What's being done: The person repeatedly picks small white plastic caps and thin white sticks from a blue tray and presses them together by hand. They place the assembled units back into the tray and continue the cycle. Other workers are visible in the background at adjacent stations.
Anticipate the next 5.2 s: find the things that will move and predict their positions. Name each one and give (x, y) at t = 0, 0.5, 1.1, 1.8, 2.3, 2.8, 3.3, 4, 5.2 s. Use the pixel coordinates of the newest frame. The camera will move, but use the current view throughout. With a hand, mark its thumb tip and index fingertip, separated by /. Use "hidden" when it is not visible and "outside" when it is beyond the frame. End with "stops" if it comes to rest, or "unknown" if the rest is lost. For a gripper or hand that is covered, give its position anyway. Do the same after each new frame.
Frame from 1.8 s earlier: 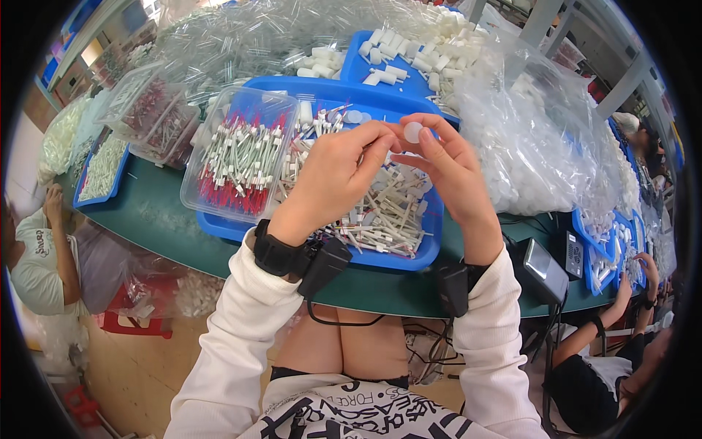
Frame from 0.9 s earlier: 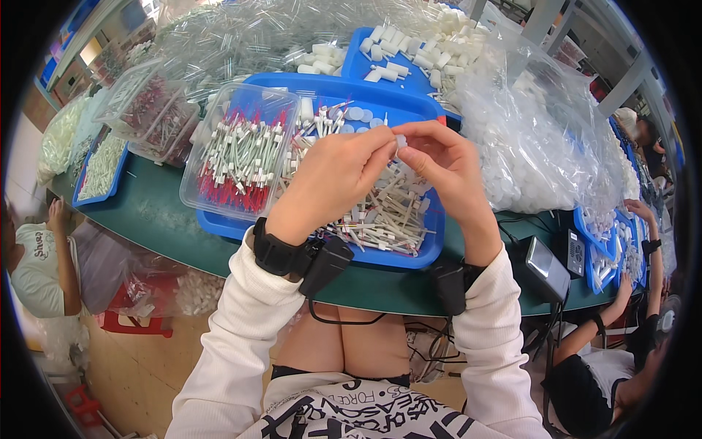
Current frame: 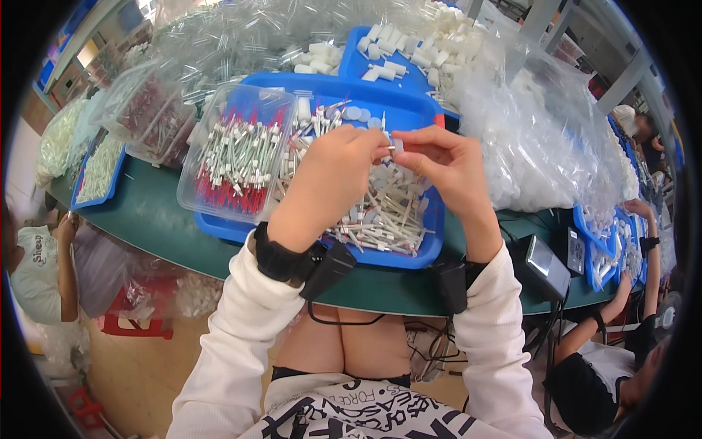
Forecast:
round white plastic cap: hidden hidden hidden hidden (366, 133) (415, 136) (411, 139) (402, 144) hidden
thin white stick: hidden hidden hidden (343, 103) (349, 116) (397, 140) (393, 142) (388, 146) hidden
left hand: (374, 150)/(381, 145) (380, 153)/(387, 146) (337, 151)/(343, 148) (339, 120)/(335, 116) (351, 119)/(352, 105) (383, 133)/(386, 142) (391, 145)/(395, 141) (383, 147)/(389, 125) (332, 146)/(333, 144)
right hand: (401, 158)/(399, 139) (400, 157)/(397, 141) (434, 148)/(422, 132) (372, 156)/(369, 147) (373, 143)/(377, 131) (425, 137)/(411, 119) (419, 143)/(408, 124) (406, 157)/(400, 132) (423, 155)/(411, 134)

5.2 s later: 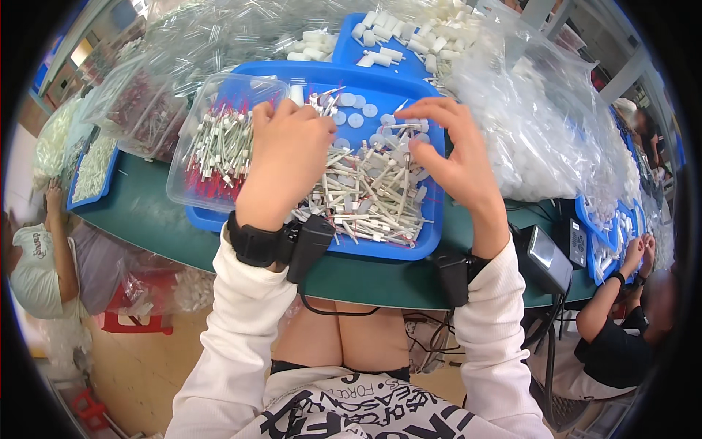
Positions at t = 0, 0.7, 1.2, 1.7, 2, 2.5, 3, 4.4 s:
round white plastic cap: hidden hidden (406, 108) (465, 105) (452, 120) (412, 126) (402, 131) (474, 143)
thin white stick: hidden hidden (345, 92) (391, 116) (388, 129) (394, 125) (389, 129) hidden
left hand: (325, 134)/(326, 132) (323, 135)/(327, 128) (339, 86)/(335, 84) (373, 123)/(372, 108) (385, 133)/(391, 111) (380, 133)/(387, 139) (385, 141)/(382, 141) (454, 152)/(453, 149)
right hand: (420, 142)/(407, 120) (364, 126)/(357, 115) (412, 104)/(391, 96) (486, 105)/(449, 84) (478, 118)/(438, 102) (418, 138)/(409, 112) (409, 145)/(400, 115) (474, 157)/(472, 130)

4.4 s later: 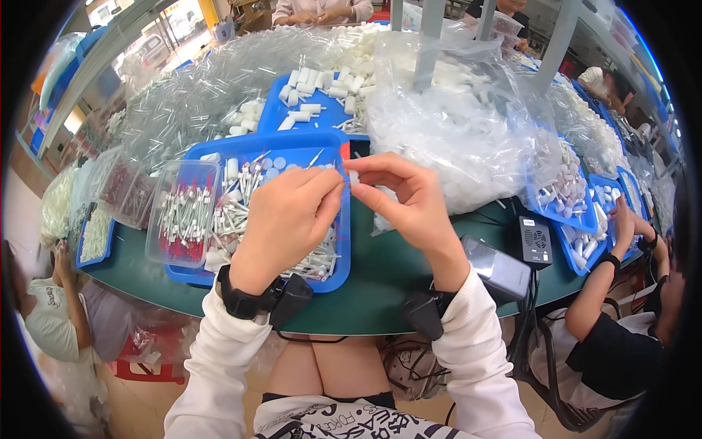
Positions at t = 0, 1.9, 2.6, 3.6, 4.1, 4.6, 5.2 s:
round white plastic cap: (353, 178) (334, 201) hidden (448, 241) hidden hidden hidden
bunch of capped white sticks: hidden hidden hidden hidden hidden (292, 202) (259, 187)
left hand: (336, 192)/(335, 189) (315, 219)/(311, 212) (290, 211)/(283, 198) (421, 264)/(421, 252) (303, 211)/(294, 189) (298, 208)/(293, 196) (256, 177)/(269, 167)
right hand: (357, 190)/(350, 166) (337, 210)/(332, 190) (494, 185)/(492, 162) (462, 247)/(448, 231) (574, 179)/(574, 186) (577, 165)/(585, 164) (331, 229)/(322, 185)

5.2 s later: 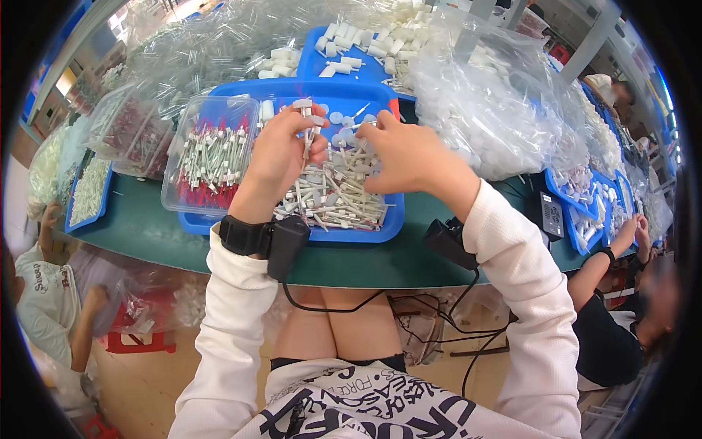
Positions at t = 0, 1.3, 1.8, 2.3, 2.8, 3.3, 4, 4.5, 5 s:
bunch of capped white sticks: (308, 130) (317, 144) (309, 134) (287, 130) (304, 133) (296, 149) (292, 135) stops
white stick with round cap: hidden hidden hidden (360, 141) (333, 79) hidden hidden hidden hidden
left hand: (308, 118)/(321, 110) (291, 106)/(325, 103) (264, 102)/(309, 102) (258, 106)/(279, 95) (271, 105)/(299, 101) (269, 107)/(303, 105) (260, 107)/(292, 96) (254, 110)/(288, 96) (248, 111)/(284, 95)
right hand: (376, 181)/(367, 137) (330, 131)/(300, 96) (368, 135)/(366, 130) (362, 136)/(369, 128) (338, 96)/(340, 90) (296, 143)/(285, 130) (385, 149)/(395, 151) (372, 164)/(358, 143) (380, 145)/(375, 136)

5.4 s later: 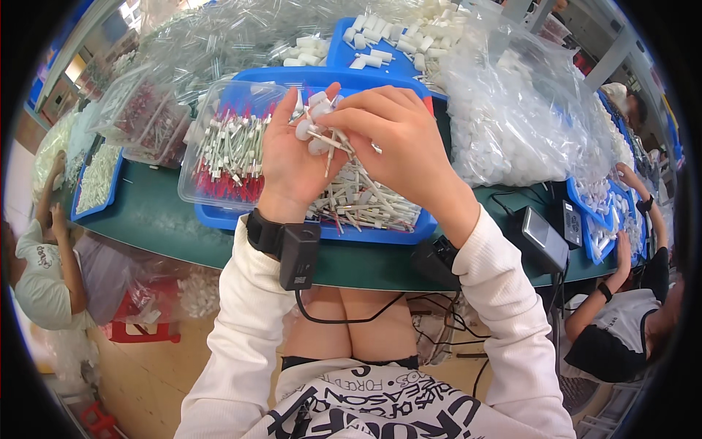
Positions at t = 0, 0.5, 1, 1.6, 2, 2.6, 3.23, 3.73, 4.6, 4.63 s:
bunch of capped white sticks: (319, 127) (314, 126) (318, 124) (319, 123) (319, 122) (321, 125) (321, 124) (318, 123) (333, 126) (334, 127)
left hand: (291, 93)/(330, 87) (284, 100)/(310, 82) (284, 99)/(311, 88) unknown
right hand: (355, 128)/(334, 119) (376, 135)/(358, 127) (376, 110)/(372, 105) (408, 140)/(401, 128) (427, 103)/(422, 84) (345, 113)/(340, 98) (381, 125)/(407, 107) (389, 115)/(402, 113) (330, 73)/(332, 75) (335, 64)/(337, 68)

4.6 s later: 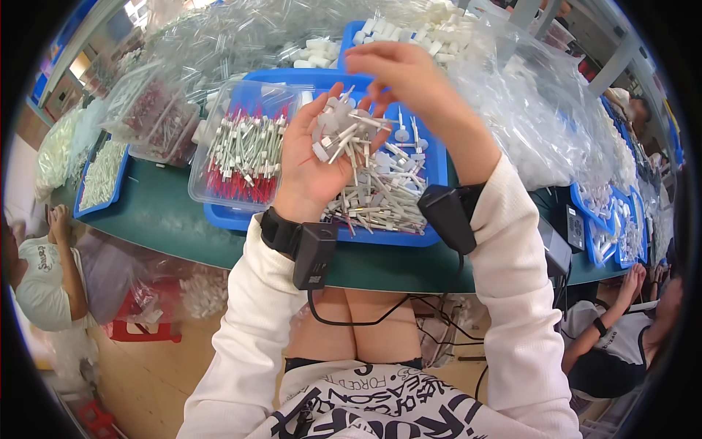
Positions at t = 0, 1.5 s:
left hand: (319, 96)/(347, 86) (302, 93)/(343, 90)
right hand: (348, 67)/(348, 71) (332, 105)/(349, 102)

